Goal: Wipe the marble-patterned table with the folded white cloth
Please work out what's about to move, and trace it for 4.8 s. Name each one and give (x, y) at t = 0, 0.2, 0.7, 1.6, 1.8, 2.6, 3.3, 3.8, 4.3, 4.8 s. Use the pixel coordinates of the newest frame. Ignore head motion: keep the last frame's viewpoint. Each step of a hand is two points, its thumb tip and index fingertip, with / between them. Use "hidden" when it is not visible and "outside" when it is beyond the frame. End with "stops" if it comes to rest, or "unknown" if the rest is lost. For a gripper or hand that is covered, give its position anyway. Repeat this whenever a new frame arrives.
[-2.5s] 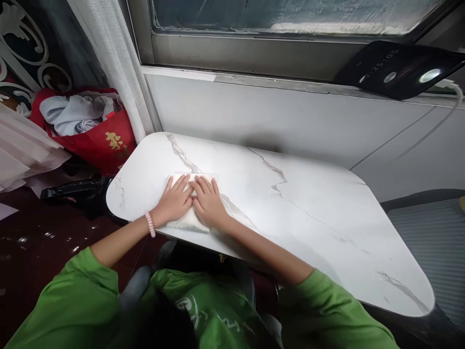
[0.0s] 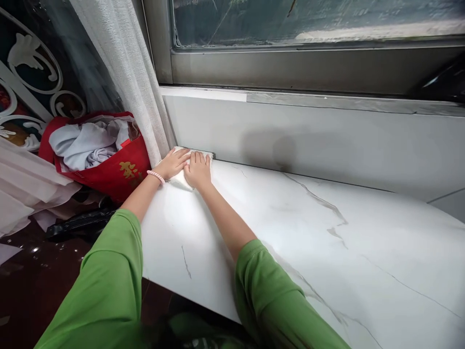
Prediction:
folded white cloth: (187, 168) (184, 179) (167, 242) (216, 172) (217, 175) (249, 303) (244, 194) (252, 190) (285, 260) (325, 315)
left hand: (186, 163)/(192, 158) (182, 174)/(190, 166) (163, 240)/(170, 220) (216, 166)/(221, 158) (217, 168)/(222, 161) (248, 290)/(255, 261) (247, 187)/(251, 177) (252, 181)/(258, 172) (287, 251)/(293, 230) (333, 308)/(340, 276)
right hand: (187, 165)/(192, 153) (185, 175)/(188, 162) (166, 241)/(167, 216) (219, 167)/(219, 156) (221, 169)/(220, 157) (251, 293)/(244, 256) (251, 188)/(246, 173) (259, 183)/(254, 169) (291, 254)/(286, 225) (335, 302)/(317, 263)

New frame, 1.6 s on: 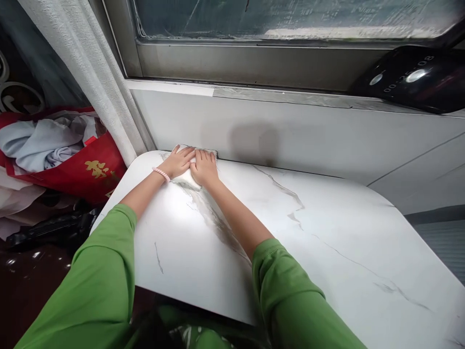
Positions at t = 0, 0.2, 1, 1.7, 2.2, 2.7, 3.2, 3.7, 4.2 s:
folded white cloth: (191, 168) (192, 170) (215, 288) (217, 187) (224, 183) (250, 245) (280, 289) (267, 188) (275, 196)
left hand: (191, 161)/(196, 153) (191, 163)/(197, 156) (214, 277)/(222, 249) (218, 180)/(222, 170) (223, 174)/(229, 166) (251, 237)/(256, 217) (286, 283)/(293, 254) (269, 181)/(273, 171) (278, 187)/(280, 176)
right hand: (193, 162)/(194, 152) (195, 164)/(195, 153) (217, 278)/(211, 245) (222, 181)/(218, 167) (229, 176)/(226, 162) (254, 239)/(250, 213) (288, 277)/(275, 245) (274, 180)/(264, 169) (284, 187)/(272, 174)

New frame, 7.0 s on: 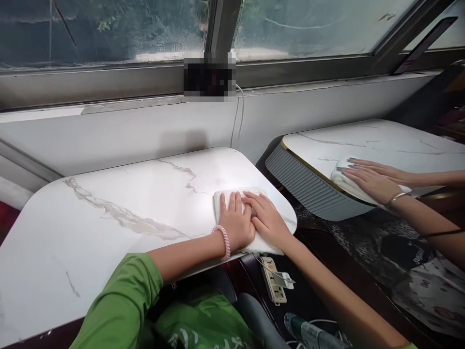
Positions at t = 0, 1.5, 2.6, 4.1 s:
folded white cloth: (247, 221) (209, 190) (181, 176) (175, 233)
left hand: (252, 219)/(247, 202) (207, 182)/(207, 171) (179, 171)/(184, 164) (172, 226)/(174, 208)
right hand: (251, 216)/(239, 202) (210, 180)/(201, 172) (182, 169)/(176, 163) (177, 221)/(167, 208)

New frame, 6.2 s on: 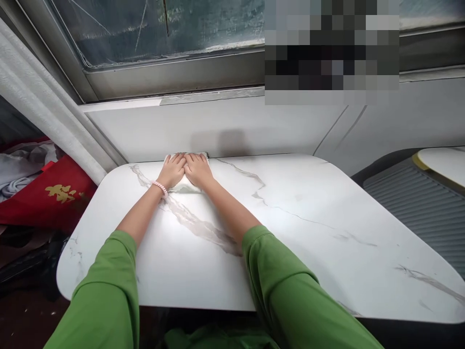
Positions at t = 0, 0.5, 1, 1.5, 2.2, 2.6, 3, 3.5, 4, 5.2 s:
folded white cloth: (185, 174) (186, 193) (162, 279) (150, 209) (151, 181) (134, 218) (97, 263) (122, 204) (131, 186) (127, 231)
left hand: (182, 166)/(188, 158) (184, 185)/(189, 175) (157, 273)/(167, 246) (146, 200)/(155, 188) (149, 174)/(155, 167) (131, 212)/(138, 199) (89, 260)/(103, 236) (120, 195)/(128, 186) (129, 180)/(135, 172) (123, 223)/(129, 207)
right hand: (187, 165)/(183, 158) (189, 185)/(184, 174) (162, 271)/(155, 244) (149, 198)/(146, 188) (151, 173)/(148, 166) (133, 210)/(130, 197) (88, 262)/(92, 237) (120, 195)/(118, 185) (130, 179)/(128, 171) (126, 222)/(120, 210)

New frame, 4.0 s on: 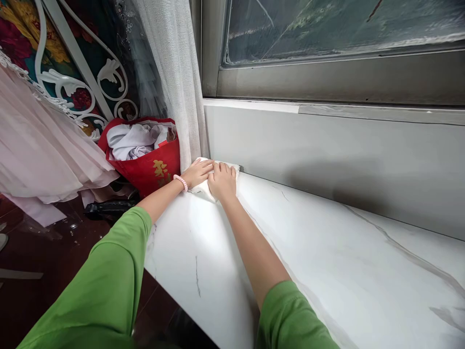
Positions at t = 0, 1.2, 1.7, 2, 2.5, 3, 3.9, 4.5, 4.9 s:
folded white cloth: (210, 180) (197, 224) (267, 194) (273, 211) (303, 335) (352, 346) (390, 227) outside hidden
left hand: (211, 174)/(219, 169) (197, 215)/(205, 202) (269, 185)/(276, 179) (276, 203)/(282, 193) (310, 323)/(313, 289) (361, 343)/(366, 307) (405, 221)/(408, 213) outside unknown
right hand: (214, 174)/(213, 165) (202, 216)/(199, 201) (277, 188)/(268, 177) (284, 205)/(274, 191) (316, 325)/(296, 281) (377, 346)/(344, 294) (424, 222)/(392, 205) outside unknown

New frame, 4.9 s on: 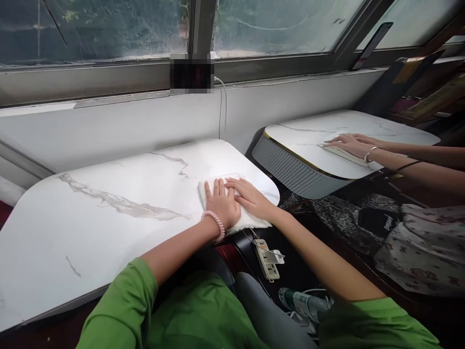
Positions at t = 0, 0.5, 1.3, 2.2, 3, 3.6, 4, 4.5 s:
folded white cloth: (234, 205) (233, 174) (217, 152) (227, 209) (207, 151) (205, 160) (211, 203) (212, 209)
left hand: (235, 199)/(231, 185) (236, 168)/(232, 157) (219, 146)/(218, 140) (229, 206)/(226, 190) (206, 146)/(206, 142) (205, 155)/(204, 148) (214, 198)/(213, 184) (213, 206)/(212, 191)
right hand: (234, 196)/(222, 187) (237, 166)/(226, 160) (222, 145)/(213, 141) (230, 202)/(217, 190) (208, 145)/(200, 142) (207, 153)/(199, 149) (216, 195)/(207, 183) (214, 203)/(204, 189)

